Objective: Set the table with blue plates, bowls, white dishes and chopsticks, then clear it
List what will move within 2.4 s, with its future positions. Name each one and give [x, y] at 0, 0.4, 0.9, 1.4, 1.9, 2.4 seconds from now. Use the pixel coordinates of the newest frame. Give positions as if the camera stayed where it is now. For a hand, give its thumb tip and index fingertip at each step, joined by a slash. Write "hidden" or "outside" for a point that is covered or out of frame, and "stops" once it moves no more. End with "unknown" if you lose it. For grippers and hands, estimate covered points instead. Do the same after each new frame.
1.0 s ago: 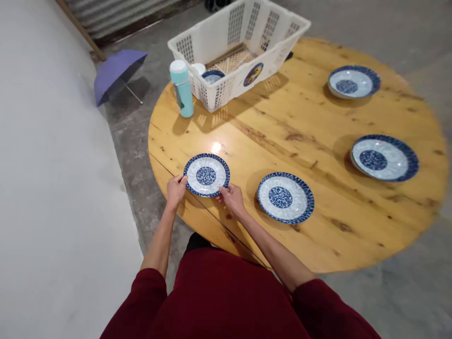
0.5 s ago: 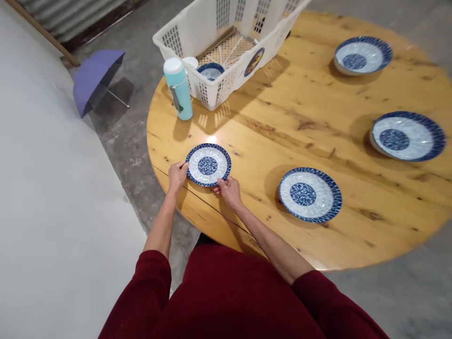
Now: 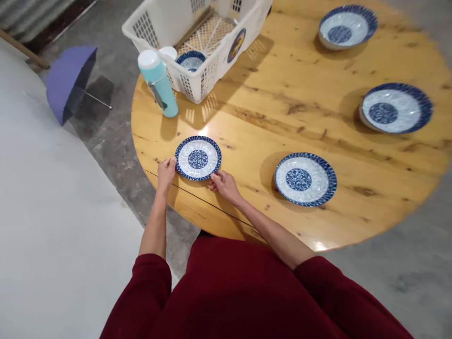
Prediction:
left hand: [174, 159]/[175, 167] [164, 162]/[168, 164] [181, 165]/[181, 170] [181, 168]/[182, 172] [181, 166]/[182, 170] [179, 179]/[182, 180]
right hand: [208, 174]/[210, 179] [225, 200]/[224, 198] [237, 206]/[234, 203] [239, 209]/[239, 206] [244, 215]/[245, 211] [273, 227]/[269, 221]

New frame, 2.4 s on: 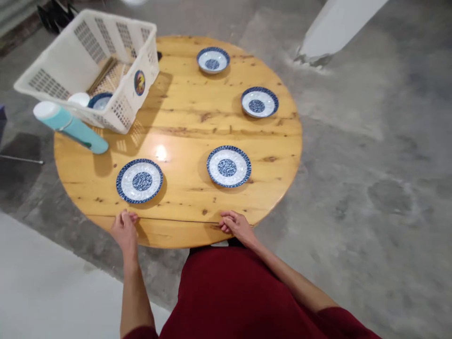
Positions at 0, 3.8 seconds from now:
left hand: [126, 214]/[132, 213] [220, 18]/[219, 23]
right hand: [222, 220]/[220, 217] [237, 20]/[239, 22]

